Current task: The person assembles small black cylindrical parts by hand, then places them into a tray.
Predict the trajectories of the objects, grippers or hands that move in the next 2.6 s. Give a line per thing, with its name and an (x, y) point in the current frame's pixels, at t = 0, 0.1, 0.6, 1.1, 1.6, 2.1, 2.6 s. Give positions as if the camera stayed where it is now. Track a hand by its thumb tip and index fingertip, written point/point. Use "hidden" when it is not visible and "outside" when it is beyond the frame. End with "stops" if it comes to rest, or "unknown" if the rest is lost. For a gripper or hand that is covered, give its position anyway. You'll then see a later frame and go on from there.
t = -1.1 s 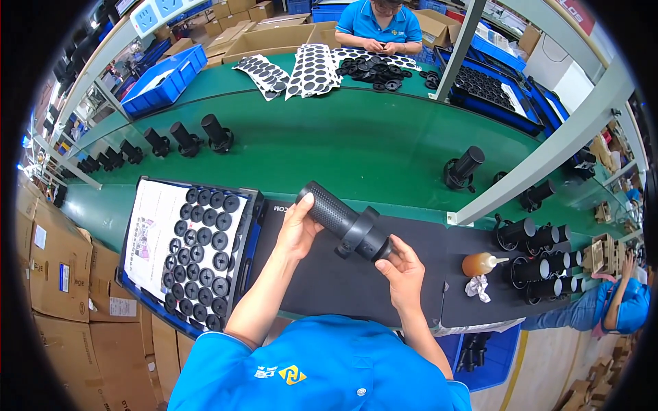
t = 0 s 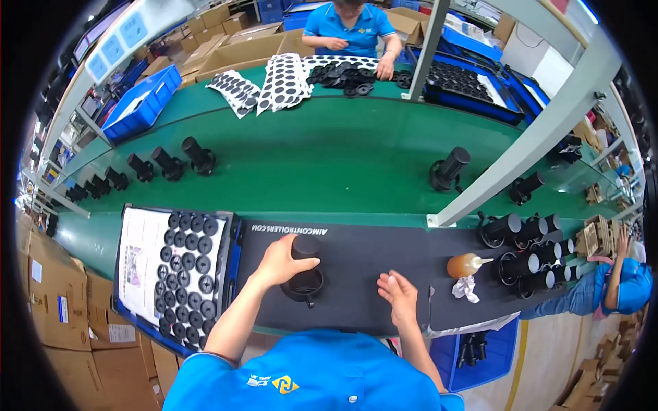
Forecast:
black cylindrical microphone body with ring mount: (304, 267) (329, 235) (400, 160) stops
round black cap: (207, 283) (207, 283) (207, 283) (207, 283) (213, 282) (264, 298) (317, 280)
left hand: (314, 262)/(303, 240) (333, 233)/(322, 211) (403, 163)/(390, 146) (202, 283)/(196, 271) (214, 292)/(198, 279) (251, 310)/(250, 280) (245, 216)/(231, 180)
right hand: (390, 278)/(389, 272) (393, 283)/(392, 277) (406, 296)/(401, 291) (368, 285)/(363, 281) (347, 285)/(345, 280) (285, 288)/(272, 288) (320, 292)/(304, 270)

